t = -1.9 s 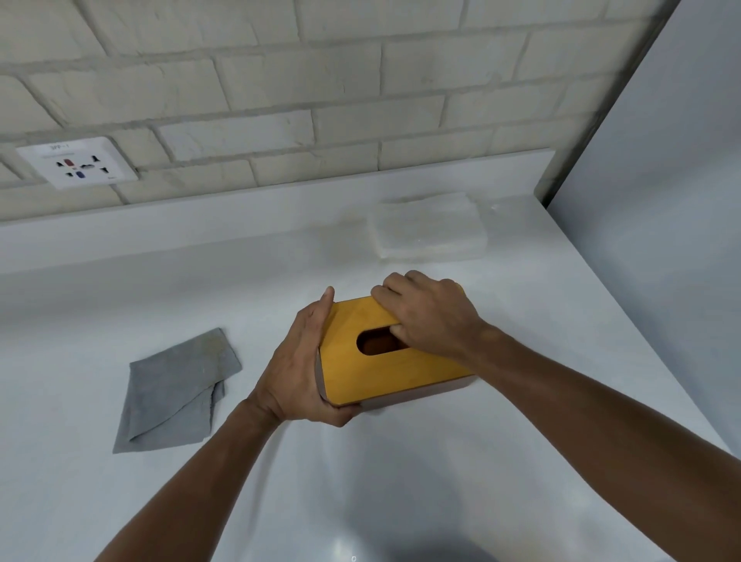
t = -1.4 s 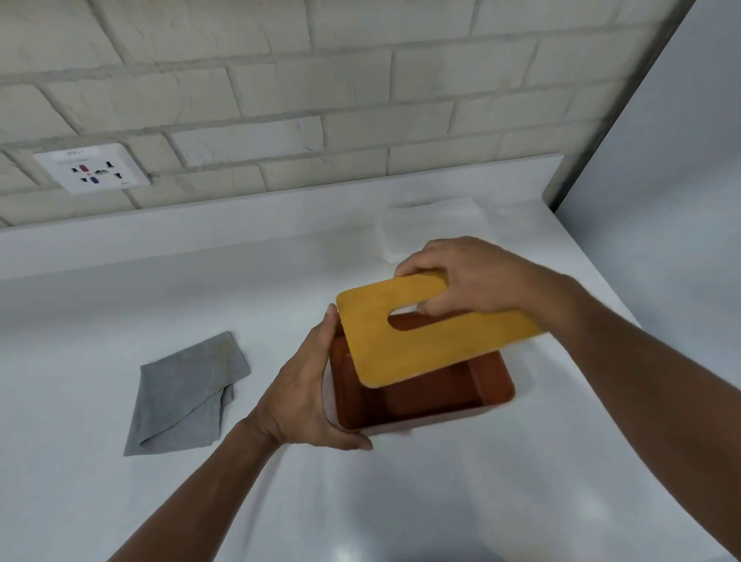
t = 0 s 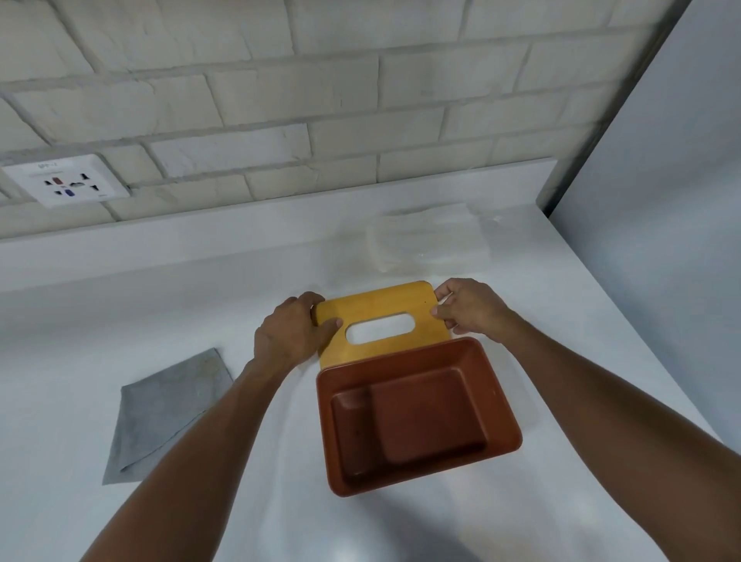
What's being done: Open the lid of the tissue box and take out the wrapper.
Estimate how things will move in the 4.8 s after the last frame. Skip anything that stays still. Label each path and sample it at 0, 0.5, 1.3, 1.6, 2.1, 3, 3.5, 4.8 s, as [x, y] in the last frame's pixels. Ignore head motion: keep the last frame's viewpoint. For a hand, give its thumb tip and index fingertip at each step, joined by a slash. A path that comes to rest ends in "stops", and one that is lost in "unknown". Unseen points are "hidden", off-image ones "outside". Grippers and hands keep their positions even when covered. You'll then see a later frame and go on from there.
clear plastic wrapper: [428, 239] [428, 239] [403, 245] [389, 262] [365, 276] [380, 237] [368, 242] [346, 249]
stack of white tissues: [426, 240] [426, 240] [399, 246] [387, 266] [362, 276] [374, 237] [371, 245] [402, 260]
left hand: [339, 319]/[322, 302] [392, 245]/[360, 238] [354, 247]/[350, 236] [341, 261]/[338, 242] [307, 274]/[314, 259] [325, 211]/[328, 199] [305, 206]/[308, 204] [304, 234]/[299, 230]
right hand: [431, 315]/[435, 304] [473, 232]/[507, 238] [468, 229]/[463, 226] [463, 244]/[452, 251] [429, 255]/[419, 267] [438, 245]/[424, 259] [440, 238]/[423, 251] [432, 277]/[439, 263]

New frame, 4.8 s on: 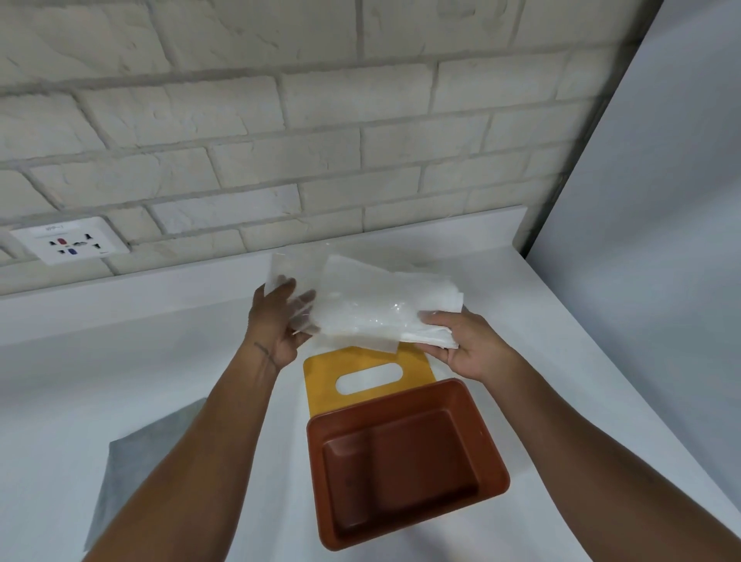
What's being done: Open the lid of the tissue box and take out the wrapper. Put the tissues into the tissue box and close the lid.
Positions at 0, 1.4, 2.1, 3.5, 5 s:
stack of white tissues: [388, 305] [385, 298] [396, 356] [403, 453] [400, 455]
left hand: [295, 283]/[290, 279] [336, 291]/[341, 288] [353, 342]/[350, 342] [355, 443]/[354, 401] [385, 422]/[390, 398]
right hand: [416, 321]/[423, 306] [422, 304]/[422, 289] [433, 345]/[431, 333] [434, 406]/[436, 374] [410, 430]/[408, 407]

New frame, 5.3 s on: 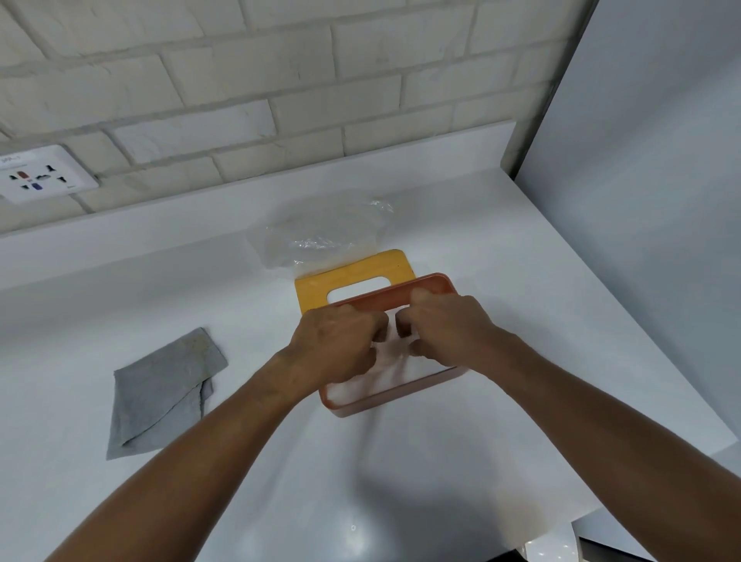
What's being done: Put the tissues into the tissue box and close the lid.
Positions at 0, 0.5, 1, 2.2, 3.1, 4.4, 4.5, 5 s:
yellow slotted lid: [355, 280] [355, 280] [355, 280] [355, 280] [361, 264] [395, 363] stops
left hand: [374, 337]/[382, 332] [381, 334]/[389, 314] [390, 336]/[392, 302] [323, 267]/[305, 266] [314, 278]/[305, 281] [365, 329]/[315, 309] [360, 331]/[312, 310] [362, 325]/[318, 306]
right hand: [410, 342]/[402, 325] [405, 337]/[411, 314] [404, 328]/[382, 311] [408, 265]/[416, 262] [414, 261]/[419, 266] [438, 302]/[466, 300] [439, 303]/[468, 301] [448, 300]/[466, 290]

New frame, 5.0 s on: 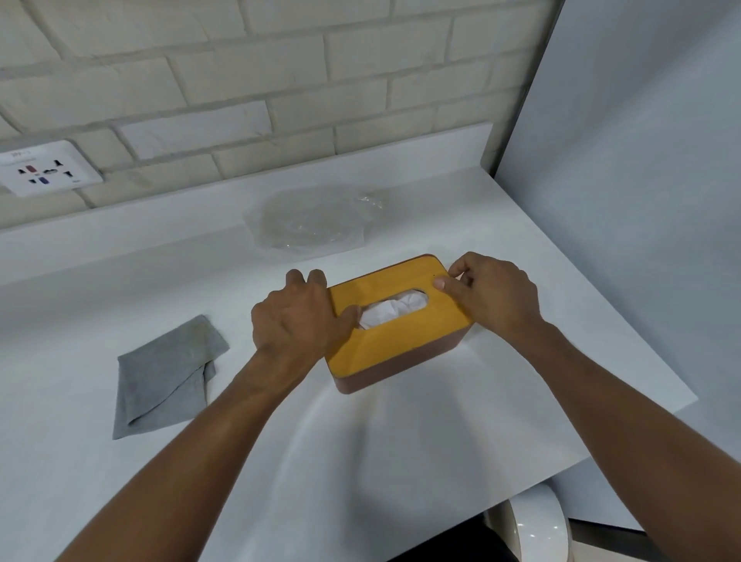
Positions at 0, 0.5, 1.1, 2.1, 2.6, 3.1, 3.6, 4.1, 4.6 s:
yellow slotted lid: [394, 313] [395, 306] [394, 289] [389, 269] [384, 275] [385, 247] [397, 273] [409, 265] [404, 277]
brown tissue box: [401, 360] [398, 354] [395, 345] [401, 318] stops
left hand: [357, 302]/[316, 287] [364, 294]/[362, 269] [398, 349]/[396, 306] [386, 328]/[364, 282] [315, 246]/[313, 236] [308, 244]/[313, 237] [384, 286]/[358, 247] [387, 334]/[369, 240] [377, 341]/[364, 248]
right hand: [436, 277]/[451, 270] [402, 285]/[399, 257] [417, 342]/[400, 304] [430, 303]/[424, 259] [436, 254]/[442, 234] [430, 224]/[429, 230] [433, 252]/[443, 238] [460, 247]/[451, 236] [445, 256]/[449, 243]

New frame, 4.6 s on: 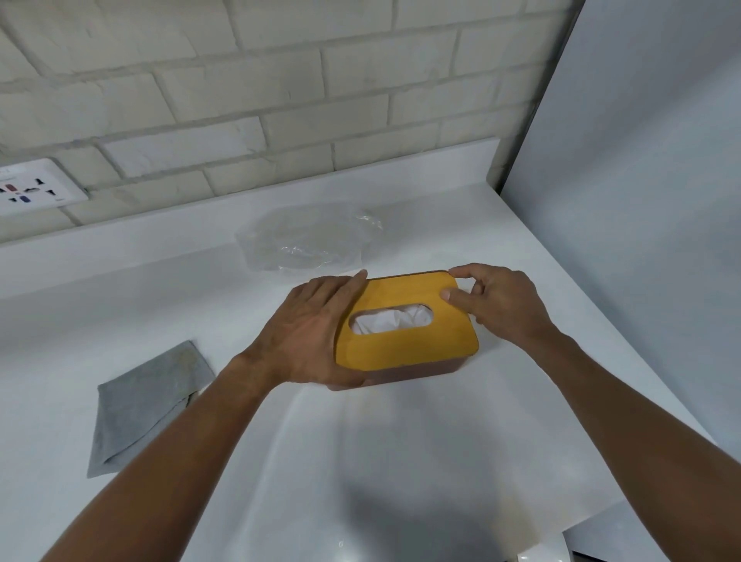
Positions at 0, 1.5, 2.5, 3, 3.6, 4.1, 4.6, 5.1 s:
yellow slotted lid: [398, 321] [392, 312] [387, 311] [388, 311] [387, 315] stops
left hand: [370, 381]/[359, 276] [369, 371]/[341, 261] [358, 361]/[341, 263] [362, 364]/[337, 265] [333, 325]/[333, 287] [360, 308]/[355, 298] [404, 297]/[412, 296] [388, 290]/[391, 291]
right hand: [446, 287]/[450, 271] [450, 336]/[448, 286] [446, 337]/[433, 281] [445, 330]/[434, 293] [449, 305]/[446, 310] [420, 282]/[421, 266] [435, 299]/[427, 287] [426, 296]/[421, 279]

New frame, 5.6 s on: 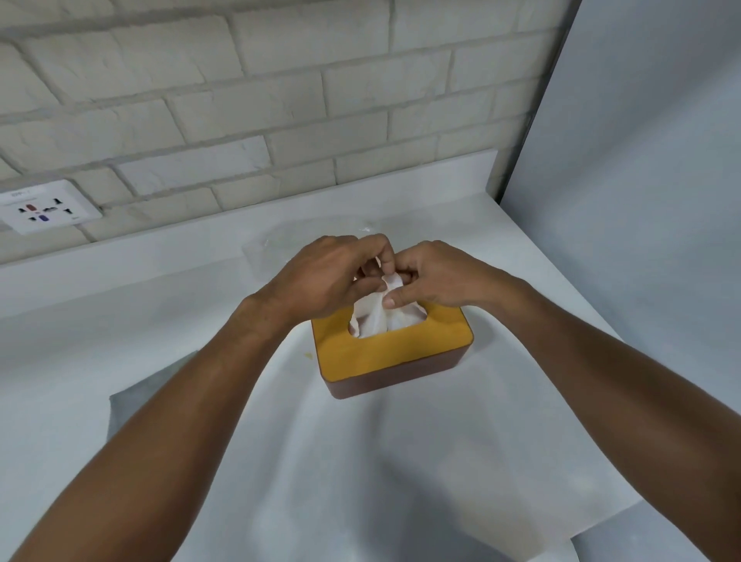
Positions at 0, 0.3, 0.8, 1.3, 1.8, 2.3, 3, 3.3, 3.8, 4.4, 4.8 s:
yellow slotted lid: [391, 327] [391, 327] [391, 327] [391, 327] [391, 327] [391, 327] [391, 327] [391, 327] [383, 338] [381, 360] [389, 367]
brown tissue box: [396, 372] [396, 372] [396, 372] [396, 372] [396, 372] [396, 372] [396, 372] [396, 372] [391, 384] [397, 406] [401, 417]
single white tissue: [386, 306] [385, 295] [390, 135] [380, 214] [378, 238] [355, 238] [337, 282] [337, 281] [343, 288] [352, 293] [365, 310]
left hand: [385, 284]/[386, 272] [373, 298]/[368, 270] [278, 217]/[292, 225] [355, 230]/[335, 200] [338, 223]/[340, 221] [354, 230]/[365, 207] [356, 279]/[344, 289] [356, 276]/[346, 284] [360, 278]/[362, 285] [368, 284]/[365, 289] [382, 305]/[369, 309]
right hand: [381, 304]/[391, 294] [380, 280]/[384, 272] [435, 69]/[457, 65] [407, 164]/[411, 159] [394, 215]/[398, 165] [375, 239]/[361, 236] [391, 323]/[398, 340] [357, 331]/[397, 334] [350, 341]/[382, 336] [384, 360]/[404, 366] [375, 376]/[395, 370]

